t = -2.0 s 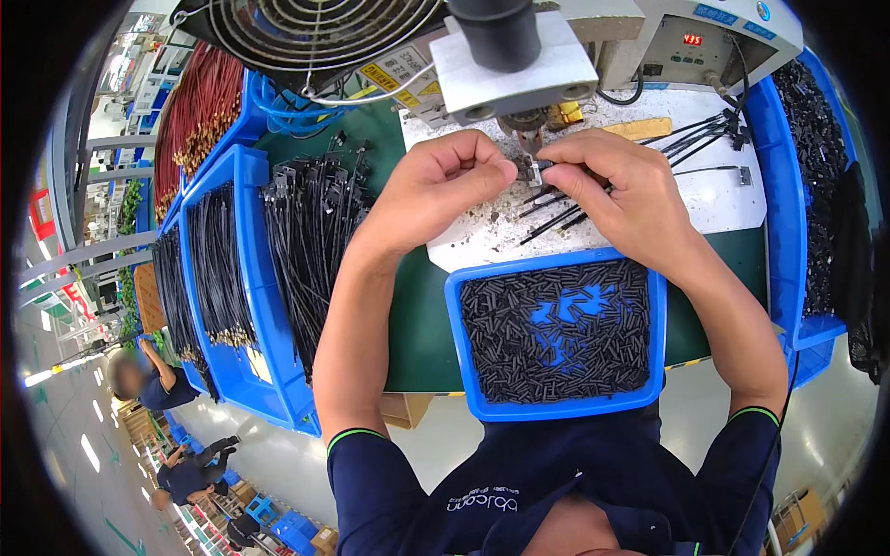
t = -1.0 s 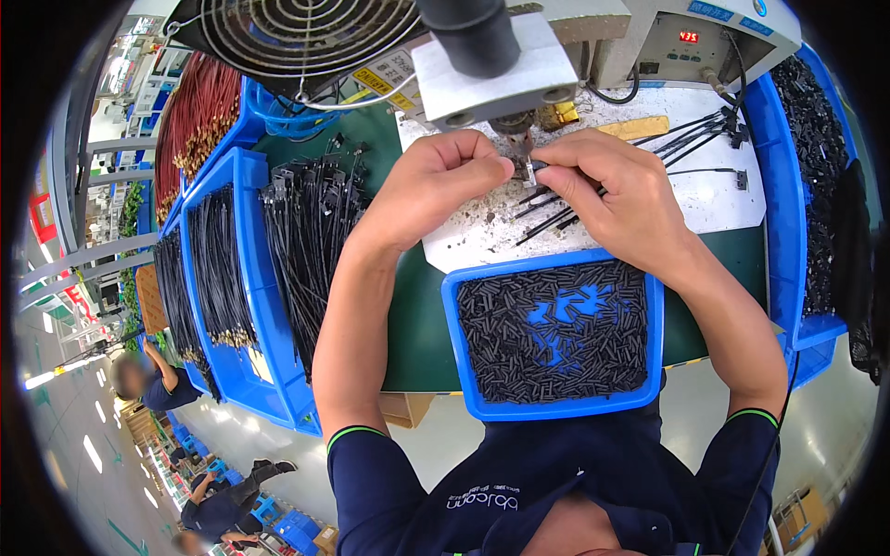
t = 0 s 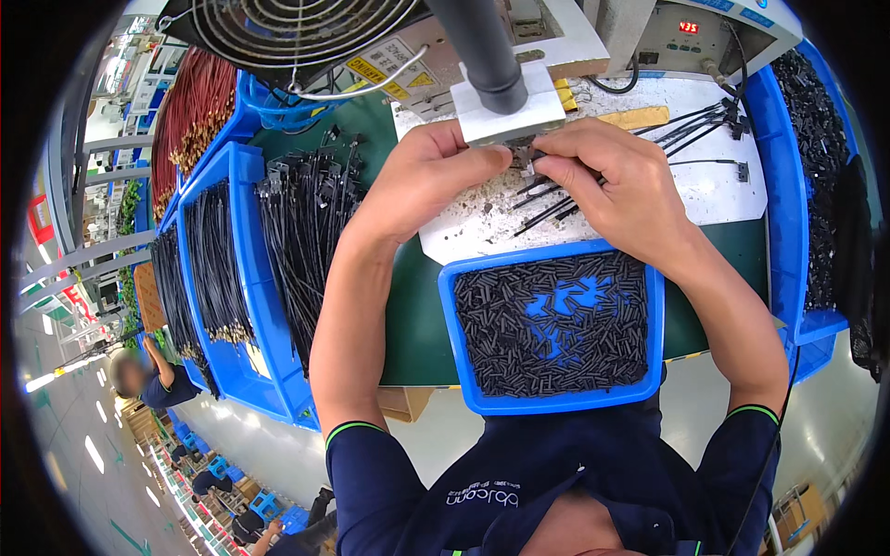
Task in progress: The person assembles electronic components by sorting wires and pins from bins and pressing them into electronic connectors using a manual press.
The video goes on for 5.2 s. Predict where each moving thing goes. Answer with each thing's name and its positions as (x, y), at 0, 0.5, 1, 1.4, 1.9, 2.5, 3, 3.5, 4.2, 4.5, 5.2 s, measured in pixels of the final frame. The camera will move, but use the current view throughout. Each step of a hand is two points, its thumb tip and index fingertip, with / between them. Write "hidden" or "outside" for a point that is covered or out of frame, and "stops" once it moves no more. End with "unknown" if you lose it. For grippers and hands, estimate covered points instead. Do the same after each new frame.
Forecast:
black wire with metal terminal: (515, 158) (512, 158) (511, 159) (526, 210) (540, 265) (328, 295) hidden hidden hidden hidden hidden
small black connector: (537, 156) (533, 157) (534, 156) (556, 197) (571, 255) hidden hidden hidden hidden hidden hidden
black wire with metal terminal: hidden hidden hidden hidden hidden hidden hidden hidden (340, 352) (522, 307) (555, 309)
short black sleeve: hidden hidden hidden hidden hidden hidden hidden hidden hidden (567, 275) (566, 300)
left hand: (502, 157)/(507, 151) (493, 157)/(496, 158) (494, 158)/(485, 172) (503, 218)/(498, 220) (516, 285)/(506, 286) (256, 215)/(261, 220) (192, 254)/(191, 256) (221, 226)/(217, 230) (314, 326)/(312, 309) (489, 340)/(489, 325) (537, 325)/(533, 303)
right hand: (547, 165)/(543, 147) (546, 166)/(540, 146) (546, 167)/(539, 147) (570, 203)/(565, 180) (583, 267)/(578, 248) (566, 308)/(567, 300) (566, 354)/(564, 334) (572, 331)/(573, 330) (562, 323)/(543, 308) (572, 293)/(555, 267) (576, 315)/(567, 295)

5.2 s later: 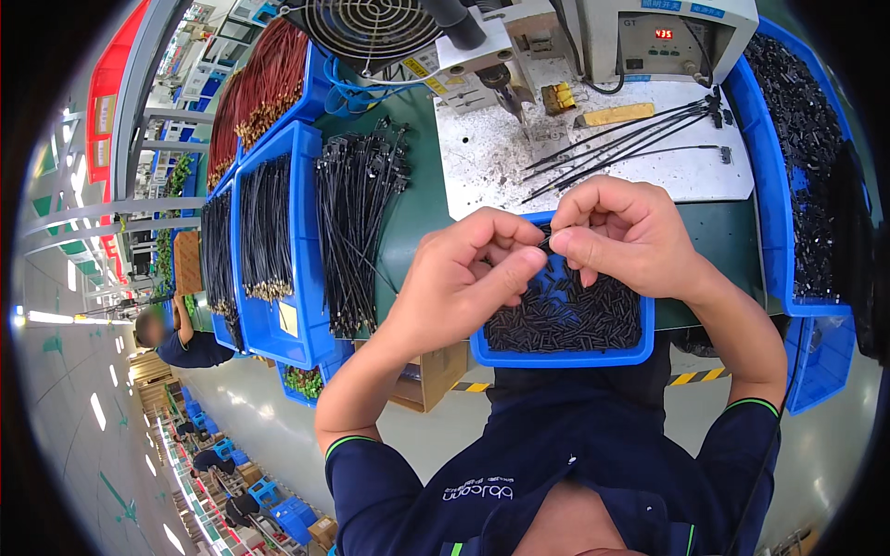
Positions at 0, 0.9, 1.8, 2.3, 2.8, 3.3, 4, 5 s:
black wire with metal terminal: (544, 245) (548, 231) (548, 228) (549, 222) (554, 216) (555, 215) (557, 253) (473, 212)
left hand: (529, 259)/(529, 244) (538, 243)/(533, 241) (536, 242)/(527, 245) (537, 237)/(531, 233) (543, 232)/(541, 215) (543, 228)/(537, 227) (541, 263)/(533, 263) (458, 223)/(456, 231)
right hand: (559, 245)/(553, 232) (560, 234)/(555, 227) (573, 217)/(561, 209) (571, 229)/(556, 207) (564, 224)/(552, 206) (569, 218)/(566, 213) (612, 259)/(607, 237) (779, 149)/(785, 147)

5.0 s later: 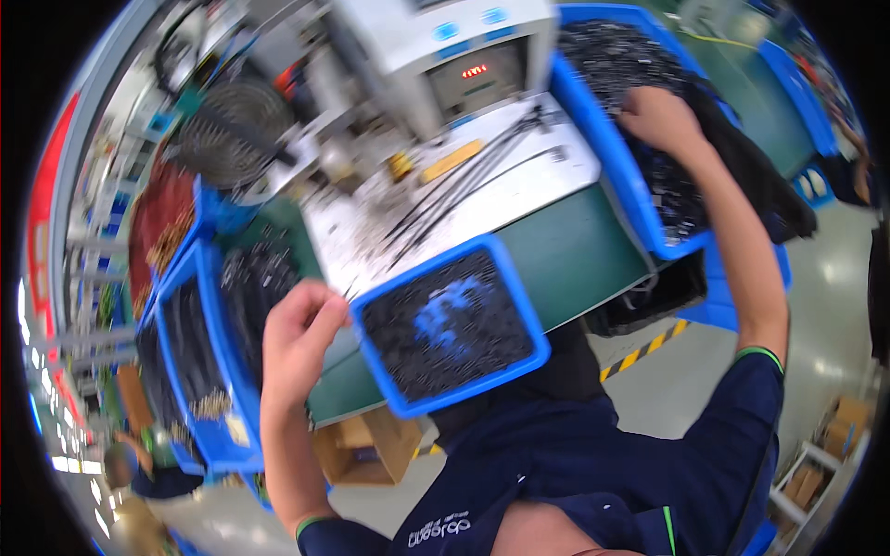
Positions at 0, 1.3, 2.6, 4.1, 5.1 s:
black wire with metal terminal: (348, 289) (374, 216) (380, 209) (379, 215) (378, 248)
small black connector: hidden (396, 204) (391, 206) (387, 208) (394, 235)
left hand: (337, 302)/(339, 310) (363, 226)/(366, 226) (371, 215)/(369, 227) (368, 219)/(373, 218) (366, 262)/(368, 265)
right hand: (624, 117)/(631, 112) (403, 209)/(396, 197) (396, 211)/(393, 200) (396, 211)/(393, 202) (407, 237)/(393, 222)

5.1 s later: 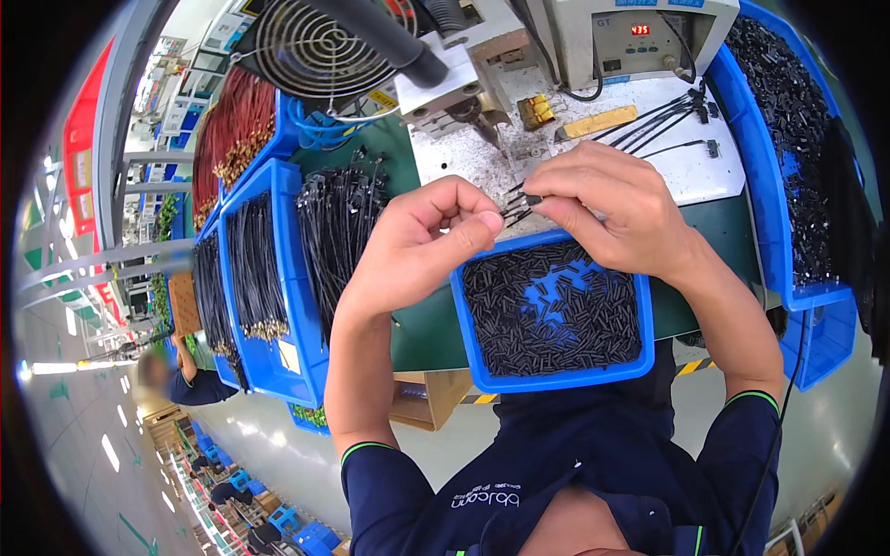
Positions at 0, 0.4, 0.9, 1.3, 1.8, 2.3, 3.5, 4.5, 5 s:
black wire with metal terminal: (509, 210) (501, 237) hidden hidden hidden (351, 272) (522, 241) (417, 269) (417, 269)
small black connector: (533, 199) (524, 240) hidden hidden hidden (298, 215) (557, 247) hidden hidden
left hand: (492, 223)/(491, 225) (473, 267)/(470, 268) (228, 268)/(230, 271) (238, 236)/(237, 236) (316, 209)/(309, 218) (295, 219)/(303, 227) (495, 273)/(494, 252) (247, 243)/(244, 235) (268, 233)/(267, 238)
right hand: (546, 204)/(538, 185) (536, 249)/(528, 234) (569, 313)/(554, 273) (564, 302)/(558, 294) (565, 295)/(566, 292) (546, 281)/(532, 271) (576, 259)/(565, 240) (585, 211)/(577, 200) (591, 191)/(585, 184)

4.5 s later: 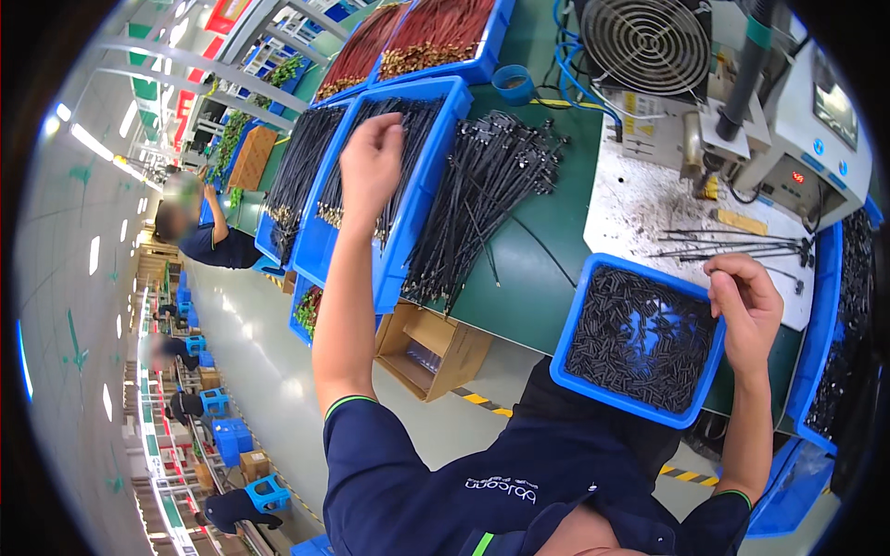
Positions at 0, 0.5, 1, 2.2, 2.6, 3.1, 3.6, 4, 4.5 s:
black wire with metal terminal: (545, 250) (545, 250) (545, 250) (516, 291) hidden hidden hidden hidden hidden
pile of black wires with connectors: (476, 202) (476, 202) (476, 202) (476, 202) (481, 195) (492, 185) (485, 196) stops
left hand: (398, 131)/(396, 123) (402, 138)/(395, 143) (371, 116)/(366, 119) (522, 256)/(513, 247) (488, 224)/(437, 172) (497, 218)/(459, 165) (404, 139)/(402, 137) (411, 134)/(404, 136) (438, 144)/(436, 145)

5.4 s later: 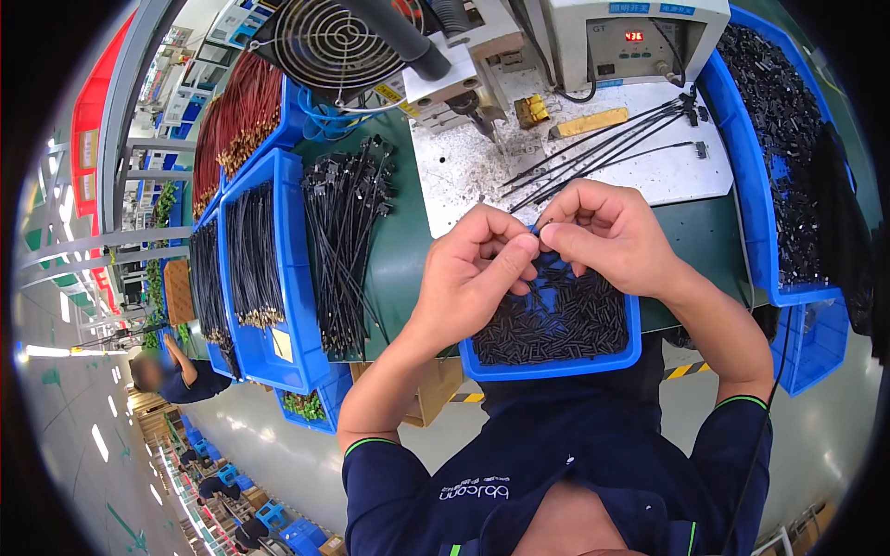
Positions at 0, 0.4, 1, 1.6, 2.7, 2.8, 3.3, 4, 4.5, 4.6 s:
black wire with metal terminal: (534, 234) (527, 221) (535, 244) (537, 237) (543, 263) (553, 265) (457, 289) (510, 316) (469, 257) (463, 254)
short black sleeve: (540, 231) (540, 207) (541, 236) hidden hidden hidden hidden hidden hidden hidden
left hand: (526, 245)/(521, 242) (516, 238)/(513, 242) (520, 247)/(519, 251) (530, 254)/(524, 243) (530, 270)/(524, 268) (537, 274)/(533, 274) (438, 299)/(433, 300) (495, 323)/(491, 323) (455, 261)/(453, 264) (453, 256)/(450, 259)
right hand: (546, 236)/(541, 232) (561, 199)/(545, 193) (548, 244)/(538, 215) (548, 241)/(543, 229) (561, 266)/(557, 261) (573, 272)/(568, 267) (803, 221)/(805, 213) (702, 266)/(702, 264) (763, 147)/(766, 139) (758, 145)/(763, 133)

